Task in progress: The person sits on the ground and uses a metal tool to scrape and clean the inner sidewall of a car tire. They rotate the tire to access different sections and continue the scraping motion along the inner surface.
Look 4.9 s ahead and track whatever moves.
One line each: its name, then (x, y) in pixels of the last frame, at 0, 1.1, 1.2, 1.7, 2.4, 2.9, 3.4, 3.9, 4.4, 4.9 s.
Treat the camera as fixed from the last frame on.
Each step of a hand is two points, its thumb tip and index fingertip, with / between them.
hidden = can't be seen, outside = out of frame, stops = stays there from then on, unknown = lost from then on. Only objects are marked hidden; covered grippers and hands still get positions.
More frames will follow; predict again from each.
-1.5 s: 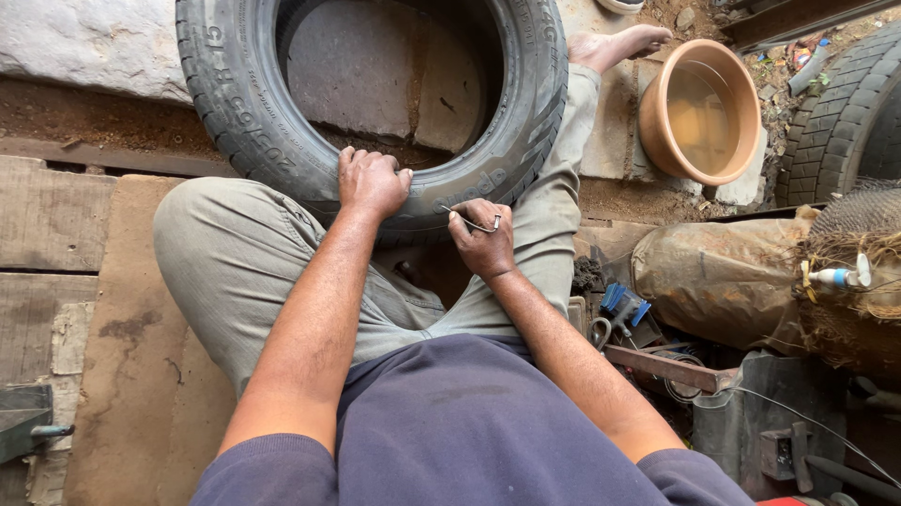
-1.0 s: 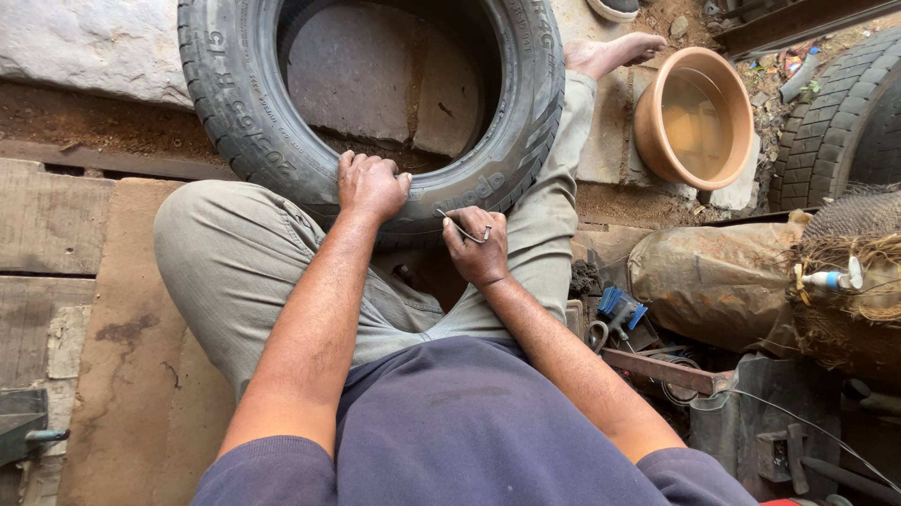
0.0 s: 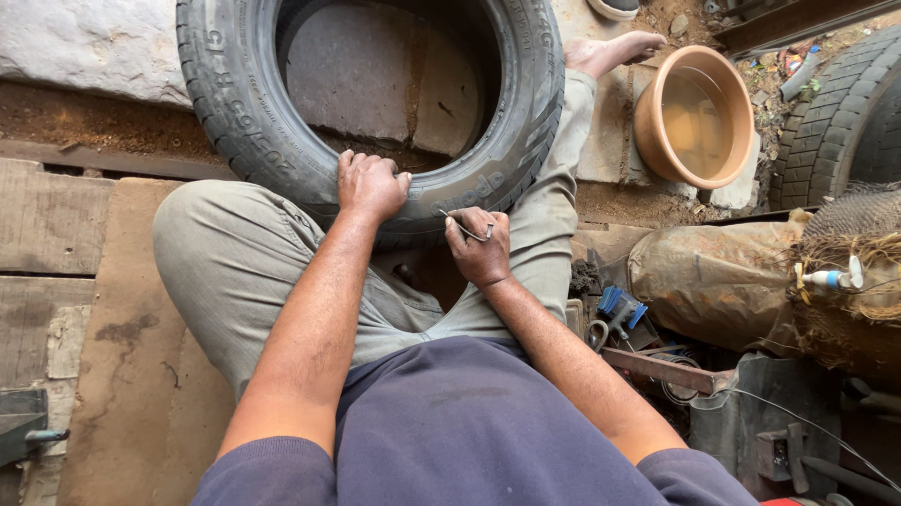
black car tire: (370, 87) (372, 86) (375, 85) (390, 55) (366, 90) (414, 80) (408, 60) (455, 17) outside outside
thin bent metal tool: (467, 229) (470, 230) (469, 231) (483, 227) (465, 170) (454, 136) (398, 151) outside (590, 9) (661, 35)
left hand: (408, 174)/(392, 174) (410, 175)/(394, 173) (409, 175)/(394, 173) (417, 171)/(399, 168) (406, 169)/(389, 158) (236, 135)/(242, 170) (278, 193)/(287, 191) outside outside outside
right hand: (448, 221)/(450, 219) (448, 221)/(451, 219) (449, 220)/(452, 219) (466, 217)/(464, 207) (514, 79)/(513, 84) (451, 132)/(451, 132) (397, 149)/(409, 157) outside/(465, 13) outside outside/(648, 1)

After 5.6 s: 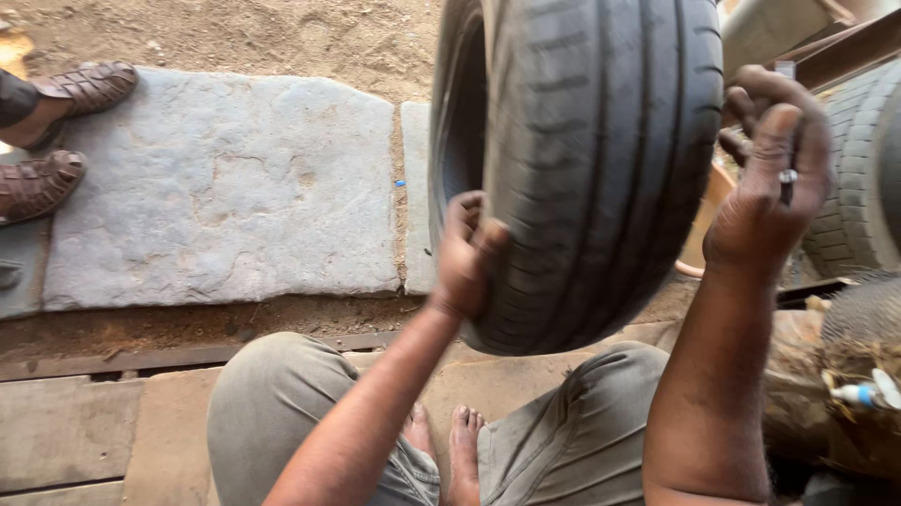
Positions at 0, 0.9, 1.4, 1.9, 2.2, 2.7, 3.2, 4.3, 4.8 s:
black car tire: (574, 162) (511, 167) (457, 164) (461, 178) (462, 183) (459, 182) (460, 189) (430, 192) (411, 197)
thin bent metal tool: (787, 134) hidden hidden (488, 220) (516, 209) (513, 221) (523, 245) (510, 241) (506, 238)
left hand: (502, 229)/(489, 195) (356, 135)/(317, 122) (202, 103)/(209, 117) unknown
right hand: (780, 126)/(752, 104) (727, 84)/(723, 77) (686, 109)/(697, 97) (478, 220)/(476, 214) (510, 224)/(525, 207) (509, 236)/(527, 227) (519, 259)/(541, 256) (532, 236)/(531, 242) (535, 229)/(533, 235)

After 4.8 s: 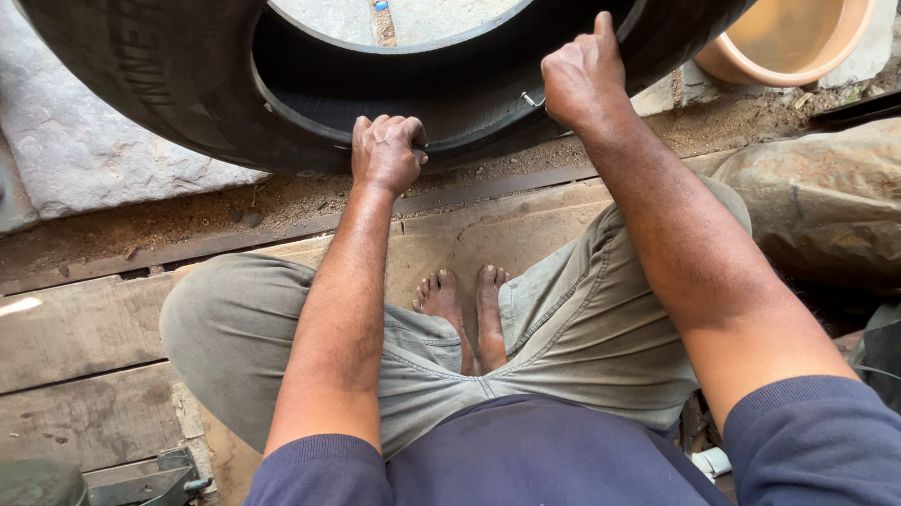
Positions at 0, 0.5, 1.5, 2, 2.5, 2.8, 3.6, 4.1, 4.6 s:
black car tire: (408, 63) (407, 64) (410, 60) (434, 54) (456, 55) (460, 56) (459, 58) (469, 55) (458, 58)
thin bent metal tool: (536, 98) (546, 88) (547, 84) (500, 98) (457, 118) (458, 128) (457, 128) (451, 143) (434, 167)
left hand: (425, 151)/(421, 148) (426, 150)/(423, 145) (425, 148)/(422, 141) (430, 151)/(405, 146) stops
right hand: (574, 80)/(571, 89) (577, 72)/(569, 84) (570, 73)/(567, 80) (465, 79)/(474, 87) (453, 119)/(443, 125) (458, 130)/(448, 133) (455, 130)/(446, 133) (446, 140)/(449, 145) (438, 163)/(450, 171)

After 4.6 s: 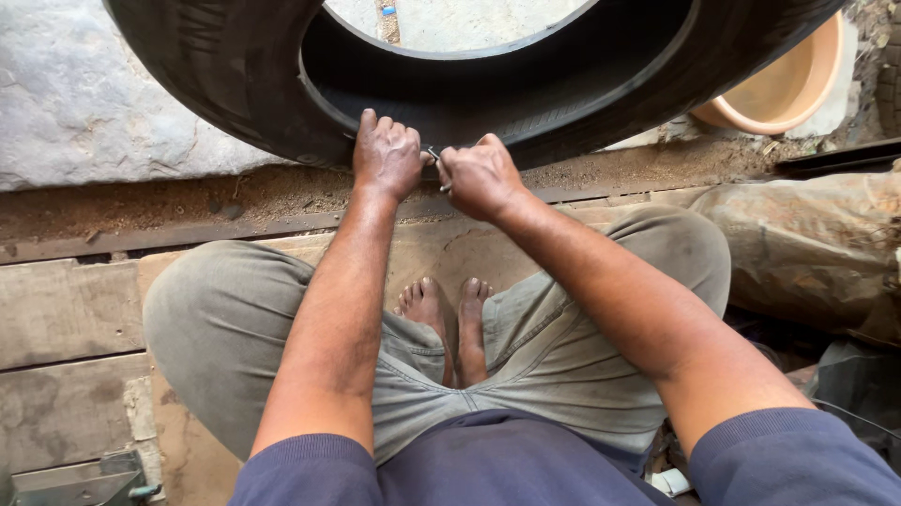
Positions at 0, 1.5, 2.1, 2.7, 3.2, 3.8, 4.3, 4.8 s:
black car tire: (472, 67) (478, 69) (472, 62) (477, 58) (478, 58) (500, 29) outside (510, 9)
thin bent metal tool: (441, 169) (433, 160) (436, 160) (444, 159) (454, 163) (456, 146) (523, 106) (513, 124)
right hand: (446, 165)/(455, 174) (451, 177)/(456, 184) (452, 186)/(458, 181) (446, 160)/(454, 169) (453, 162)/(456, 169) (450, 141)/(456, 142) (525, 106)/(514, 94) (529, 130)/(512, 128)

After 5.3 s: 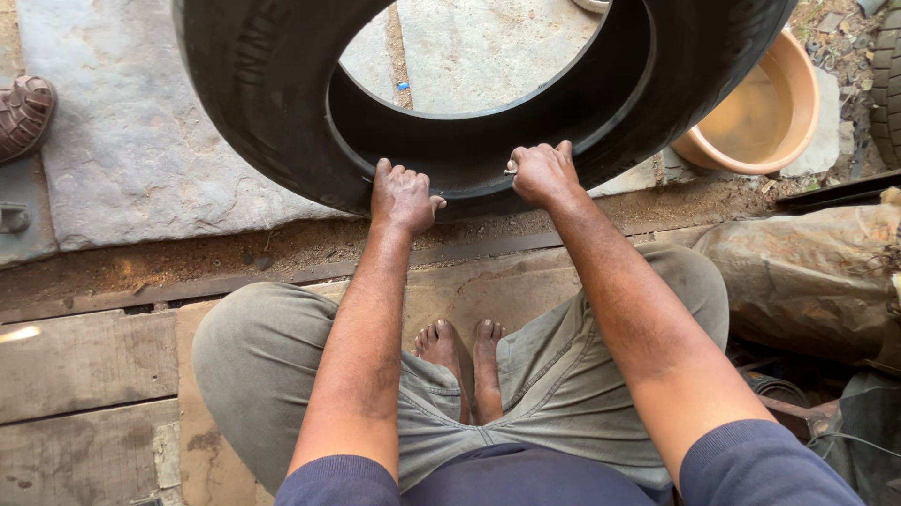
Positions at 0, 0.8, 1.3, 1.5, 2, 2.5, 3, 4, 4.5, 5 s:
black car tire: (479, 84) (481, 98) (452, 125) (454, 147) (468, 163) (451, 185) (447, 193) (439, 194) (427, 180) (425, 190)
thin bent metal tool: (511, 170) (511, 199) (517, 224) (517, 251) hidden hidden hidden (505, 245) (490, 225) (485, 251)
left hand: (444, 202)/(418, 195) (437, 229)/(413, 217) (444, 259)/(421, 250) (440, 285)/(423, 270) (433, 315)/(425, 291) (432, 314)/(419, 295) (432, 314)/(417, 294) (421, 287)/(413, 267) (457, 251)/(416, 240) (440, 233)/(422, 230)
right hand: (525, 169)/(513, 172) (508, 214)/(525, 200) (517, 236)/(528, 221) (521, 265)/(530, 247) (527, 294)/(528, 273) (522, 294)/(526, 277) (523, 292)/(522, 279) (503, 257)/(509, 245) (478, 222)/(500, 232) (477, 250)/(497, 260)

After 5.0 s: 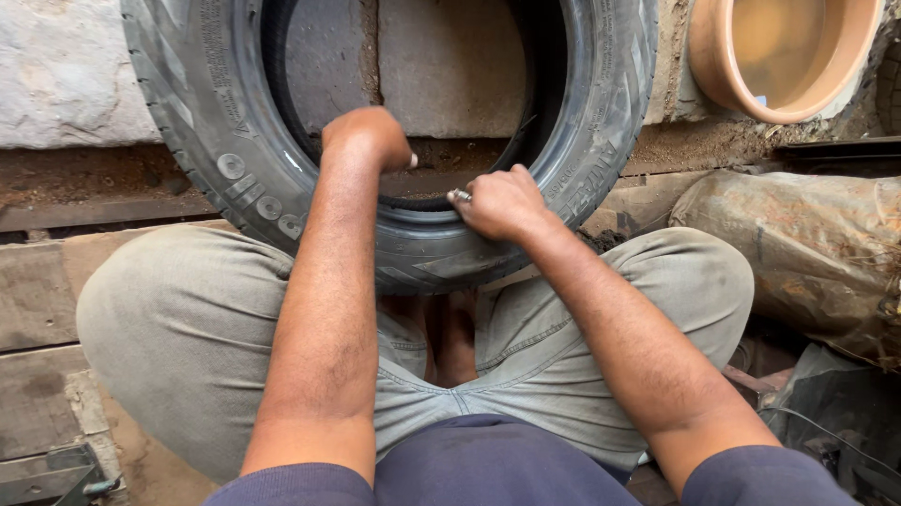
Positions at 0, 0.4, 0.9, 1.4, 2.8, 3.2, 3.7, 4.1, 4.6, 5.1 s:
black car tire: (394, 105) (405, 109) (403, 133) (401, 133) (405, 140) (402, 142) (404, 143) (404, 151) stops
thin bent metal tool: (462, 195) (554, 94) (550, 80) (552, 78) (552, 82) (551, 83) (549, 83) (547, 85) (577, 58) (580, 61)
left hand: (409, 166)/(386, 158) (477, 140)/(470, 128) (537, 133)/(544, 116) (531, 137)/(525, 128) (520, 147)/(514, 140) (511, 100)/(498, 116) (543, 128)/(528, 126) (544, 131)/(533, 130) (542, 118)/(538, 114) (545, 118)/(540, 115)
right hand: (453, 195)/(474, 206) (546, 92)/(551, 86) (557, 91)/(548, 81) (563, 82)/(549, 75) (562, 86)/(548, 79) (561, 84)/(547, 77) (557, 87)/(545, 77) (556, 86)/(542, 74) (589, 55)/(595, 14) (593, 50)/(600, 14)

